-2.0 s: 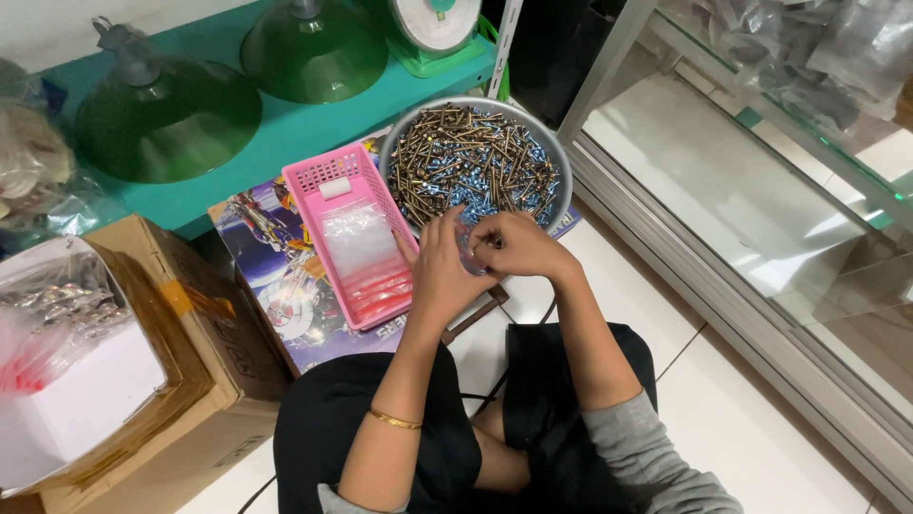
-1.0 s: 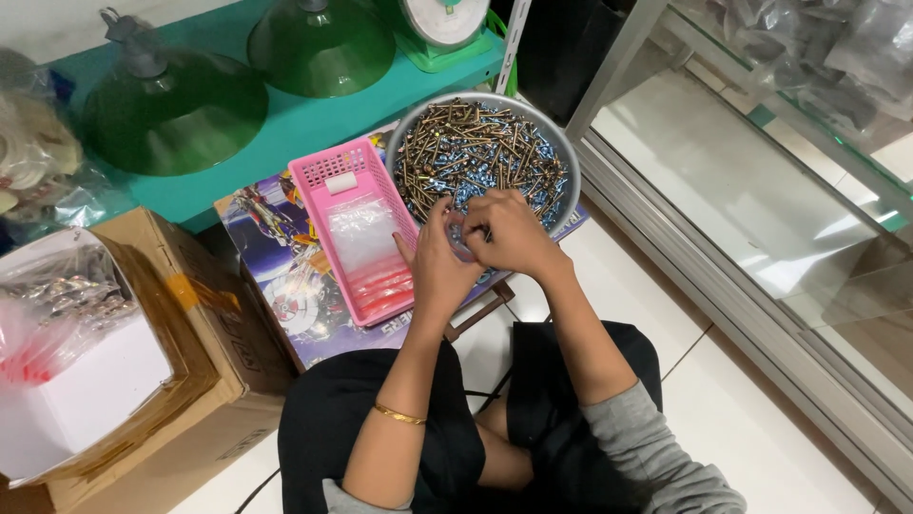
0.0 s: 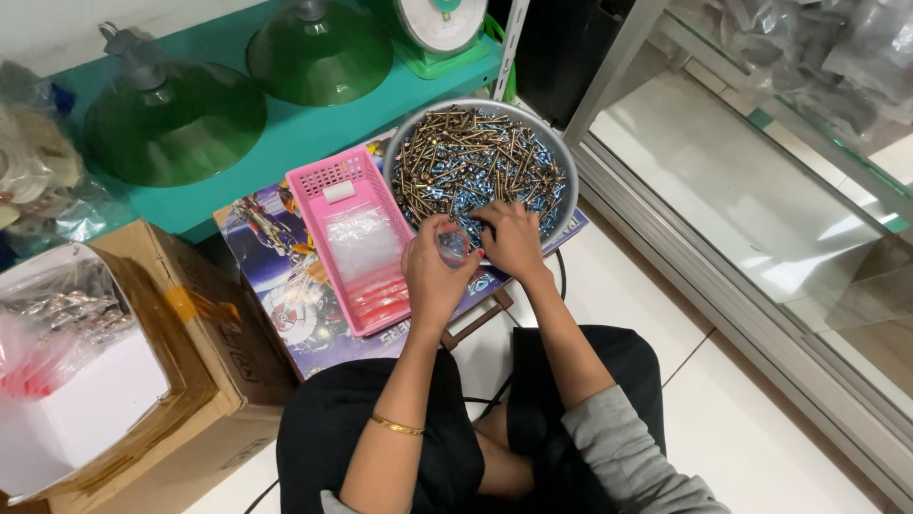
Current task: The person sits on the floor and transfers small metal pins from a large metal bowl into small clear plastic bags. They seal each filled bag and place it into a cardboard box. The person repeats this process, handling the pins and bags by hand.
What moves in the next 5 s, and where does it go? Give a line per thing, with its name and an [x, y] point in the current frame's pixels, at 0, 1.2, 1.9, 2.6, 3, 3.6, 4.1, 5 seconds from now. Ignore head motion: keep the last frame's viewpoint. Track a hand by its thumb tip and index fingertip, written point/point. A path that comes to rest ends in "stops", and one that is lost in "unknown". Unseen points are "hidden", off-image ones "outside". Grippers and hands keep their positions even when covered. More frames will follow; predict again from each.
right hand: [487, 232]/[473, 219] [485, 213]/[479, 205] [474, 227]/[469, 221] [462, 233]/[466, 225] [477, 236]/[470, 225] [490, 209]/[487, 211] [482, 211]/[481, 206] [475, 237]/[468, 225]

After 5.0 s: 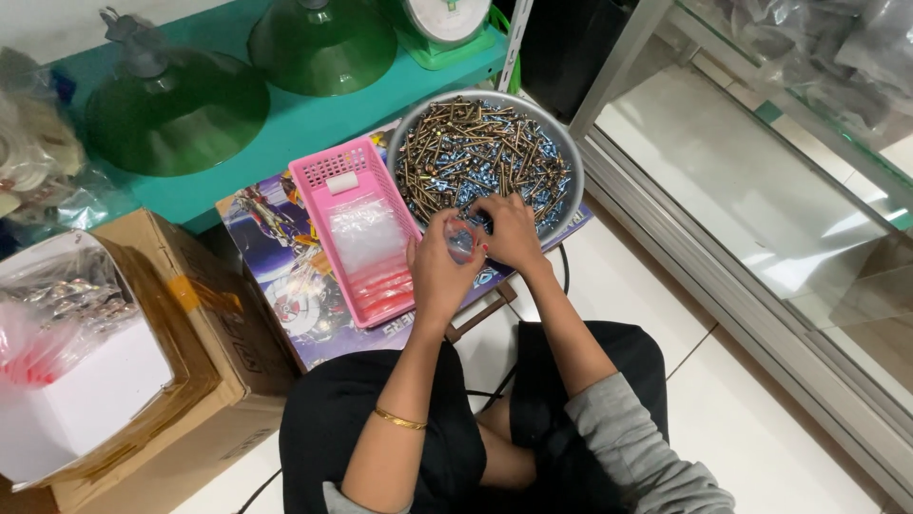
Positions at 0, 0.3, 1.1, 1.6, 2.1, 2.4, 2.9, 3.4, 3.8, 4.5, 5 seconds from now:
right hand: [480, 230]/[474, 217] [483, 214]/[478, 204] [492, 211]/[484, 201] [479, 228]/[471, 200] [479, 202]/[470, 195] [488, 207]/[486, 198] [492, 216]/[489, 214] [489, 208]/[482, 194] [478, 227]/[468, 219] [482, 225]/[469, 208] [497, 198]/[494, 189]

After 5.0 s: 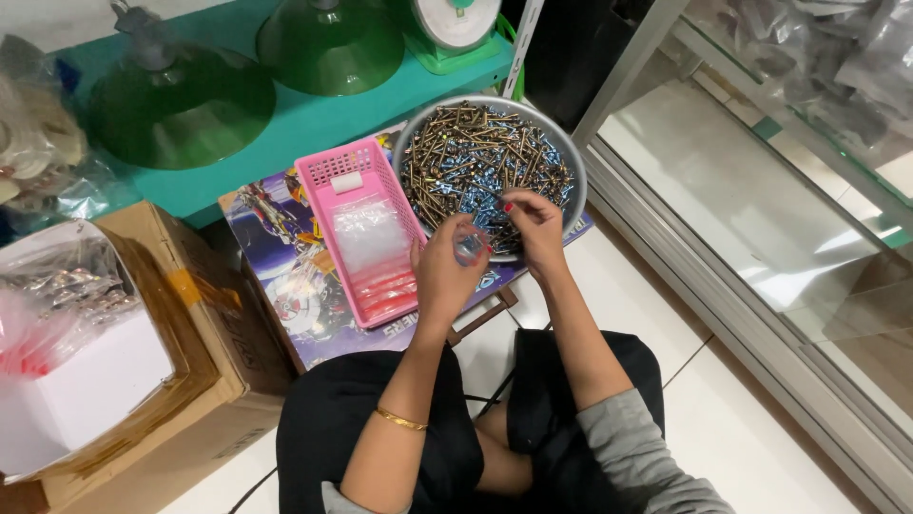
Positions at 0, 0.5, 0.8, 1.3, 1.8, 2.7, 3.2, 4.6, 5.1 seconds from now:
small clear plastic zip bag: [468, 247] [422, 244] [419, 249] [422, 251] [420, 251] [439, 244] [478, 243] [472, 243] [470, 245]
left hand: [486, 257]/[471, 220] [407, 213]/[410, 183] [378, 219]/[394, 178] [376, 215]/[393, 178] [372, 216]/[388, 178] [431, 220]/[427, 188] [505, 250]/[483, 209] [496, 257]/[469, 218] [489, 254]/[474, 225]
right hand: [503, 205]/[499, 197] [513, 216]/[521, 210] [463, 257]/[448, 243] [444, 280]/[446, 260] [465, 269]/[455, 264] [498, 239]/[476, 230] [524, 223]/[507, 184] [491, 215]/[487, 206] [496, 220]/[489, 211]

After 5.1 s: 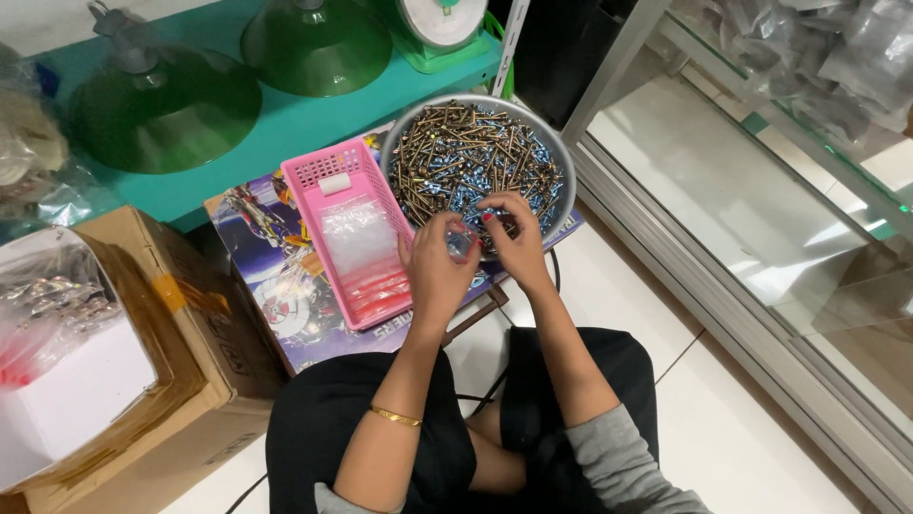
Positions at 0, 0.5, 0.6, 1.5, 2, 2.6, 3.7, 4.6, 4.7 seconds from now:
left hand: [478, 250]/[462, 222] [472, 247]/[446, 213] stops
right hand: [484, 217]/[476, 207] [479, 226]/[476, 221] [481, 218]/[477, 212] [483, 214]/[471, 209] [476, 212]/[472, 189] [470, 224]/[464, 215] [466, 233]/[459, 224] [473, 222]/[473, 211] [471, 230]/[469, 217]

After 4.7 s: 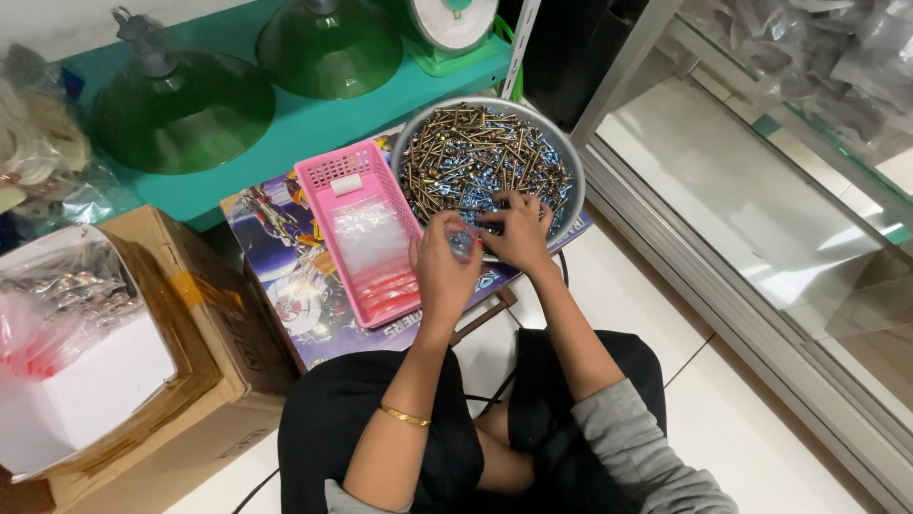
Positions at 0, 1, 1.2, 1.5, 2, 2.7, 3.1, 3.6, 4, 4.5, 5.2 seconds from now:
right hand: [481, 233]/[479, 221] [487, 220]/[487, 220] [493, 216]/[492, 213] [472, 225]/[472, 203] [482, 236]/[481, 232] [484, 240]/[490, 239] [486, 223]/[486, 223] [481, 240]/[478, 231] [482, 250]/[484, 242] [495, 219]/[494, 213] [484, 225]/[477, 219]

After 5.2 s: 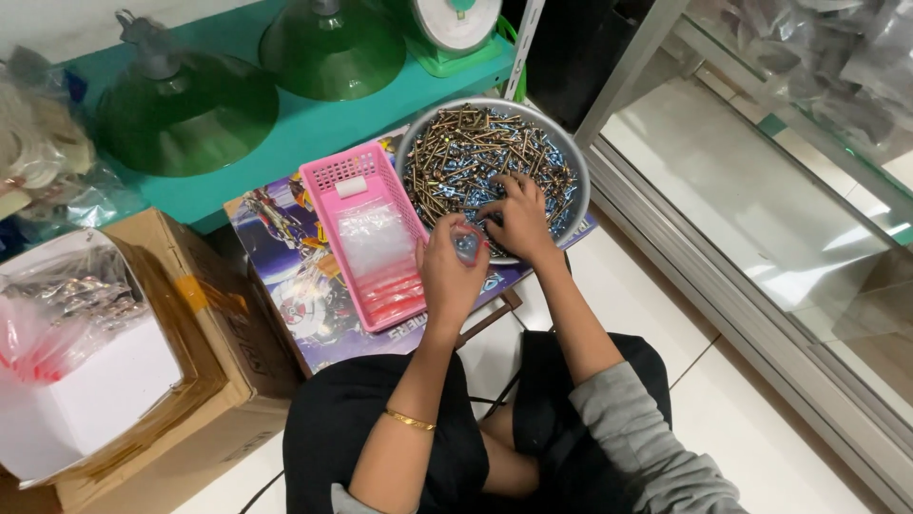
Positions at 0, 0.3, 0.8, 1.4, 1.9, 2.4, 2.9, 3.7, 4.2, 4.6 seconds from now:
right hand: [486, 224]/[480, 219] [488, 223]/[485, 219] [464, 243]/[461, 235] [470, 221]/[470, 204] [469, 227]/[483, 218] [485, 211]/[484, 207] [493, 215]/[487, 211] [481, 225]/[485, 195] [476, 228]/[481, 206] [476, 227]/[483, 220]

